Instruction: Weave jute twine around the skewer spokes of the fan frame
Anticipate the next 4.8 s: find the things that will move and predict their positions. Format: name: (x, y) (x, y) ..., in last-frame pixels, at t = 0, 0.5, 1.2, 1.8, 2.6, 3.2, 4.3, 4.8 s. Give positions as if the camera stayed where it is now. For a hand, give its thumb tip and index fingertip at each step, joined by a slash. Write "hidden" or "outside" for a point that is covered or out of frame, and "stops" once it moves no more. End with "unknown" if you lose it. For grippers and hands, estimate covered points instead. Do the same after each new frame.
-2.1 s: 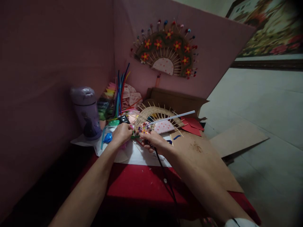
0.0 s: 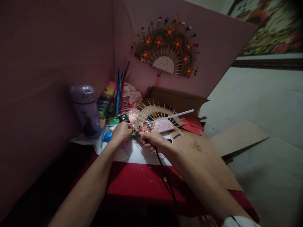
floral-patterned hot glue gun: (144, 127) (145, 127) (146, 127) (147, 127) (152, 126) (157, 127) (168, 128) (195, 142)
left hand: (132, 129)/(132, 133) (131, 129)/(132, 132) (132, 129)/(132, 132) (132, 130)/(132, 132) (133, 130)/(133, 129) (130, 128)/(133, 128) (133, 121)/(132, 123) (132, 120)/(132, 124)
right hand: (139, 133)/(143, 138) (140, 132)/(144, 138) (140, 131)/(143, 138) (140, 131)/(142, 137) (147, 130)/(148, 135) (153, 131)/(152, 135) (164, 132)/(165, 137) (197, 148)/(193, 140)

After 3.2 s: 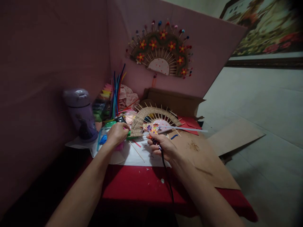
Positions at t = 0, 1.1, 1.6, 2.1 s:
floral-patterned hot glue gun: (153, 129) (164, 129) (192, 143) (194, 144)
left hand: (127, 130)/(129, 130) (129, 123)/(129, 126) stops
right hand: (149, 132)/(149, 137) (160, 134)/(162, 138) (194, 148)/(190, 140) (195, 145)/(194, 138)

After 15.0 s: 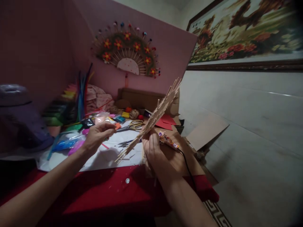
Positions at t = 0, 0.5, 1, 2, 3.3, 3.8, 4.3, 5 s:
jute-woven fan frame with skewer spokes: (152, 120) (148, 115) (146, 117) (142, 120) (145, 120) (137, 122) (132, 122) (128, 118)
ball of jute twine: hidden hidden hidden hidden (100, 119) (82, 107) (104, 114) (135, 126)
left hand: (116, 129)/(116, 128) (118, 116)/(127, 118) (121, 121)/(124, 121) (119, 124)/(121, 124) (103, 122)/(102, 115) (90, 108)/(82, 103) (104, 114)/(106, 111) (129, 135)/(130, 135)
right hand: (146, 144)/(142, 141) (151, 128)/(151, 128) (154, 125)/(153, 130) (152, 127)/(151, 131) (153, 127)/(151, 131) (145, 127)/(143, 130) (137, 127)/(141, 126) (142, 120)/(135, 122)

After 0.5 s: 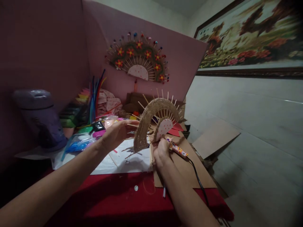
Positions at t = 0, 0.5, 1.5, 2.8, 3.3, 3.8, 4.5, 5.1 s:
jute-woven fan frame with skewer spokes: (158, 120) (155, 123) (151, 125) (153, 125) (145, 127) (142, 127) (140, 123) (140, 123)
ball of jute twine: hidden hidden hidden (111, 123) (98, 112) (118, 120) (146, 132) (135, 146)
left hand: (131, 122)/(139, 124) (133, 126)/(135, 126) (130, 129)/(131, 129) (113, 125)/(113, 119) (104, 113)/(97, 107) (117, 119)/(119, 116) (140, 140)/(140, 141) (131, 131)/(130, 132)
right hand: (160, 134)/(160, 134) (164, 132)/(162, 136) (161, 133)/(159, 137) (162, 133)/(160, 137) (154, 132)/(152, 136) (146, 133)/(150, 131) (153, 126)/(146, 128) (133, 147)/(131, 143)

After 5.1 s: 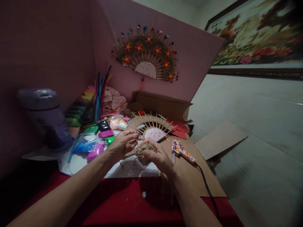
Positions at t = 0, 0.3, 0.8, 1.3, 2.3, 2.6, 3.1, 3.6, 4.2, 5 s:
ball of jute twine: (146, 152) (145, 152) (142, 156) (146, 161) stops
left hand: (140, 135)/(138, 135) (139, 134)/(138, 133) (142, 137)/(141, 137) (145, 143)/(146, 143) (145, 142)/(144, 144) (145, 145)/(146, 146) (147, 139)/(143, 144) (147, 141)/(146, 145) (147, 143)/(146, 144) (147, 139)/(144, 141)
right hand: (143, 153)/(140, 148) (144, 151)/(141, 149) (134, 158)/(137, 154) (147, 141)/(144, 142) (147, 143)/(145, 143) (147, 145)/(144, 146) (159, 139)/(155, 140) (148, 142)/(144, 141) (148, 143)/(144, 142) (159, 140)/(157, 146)

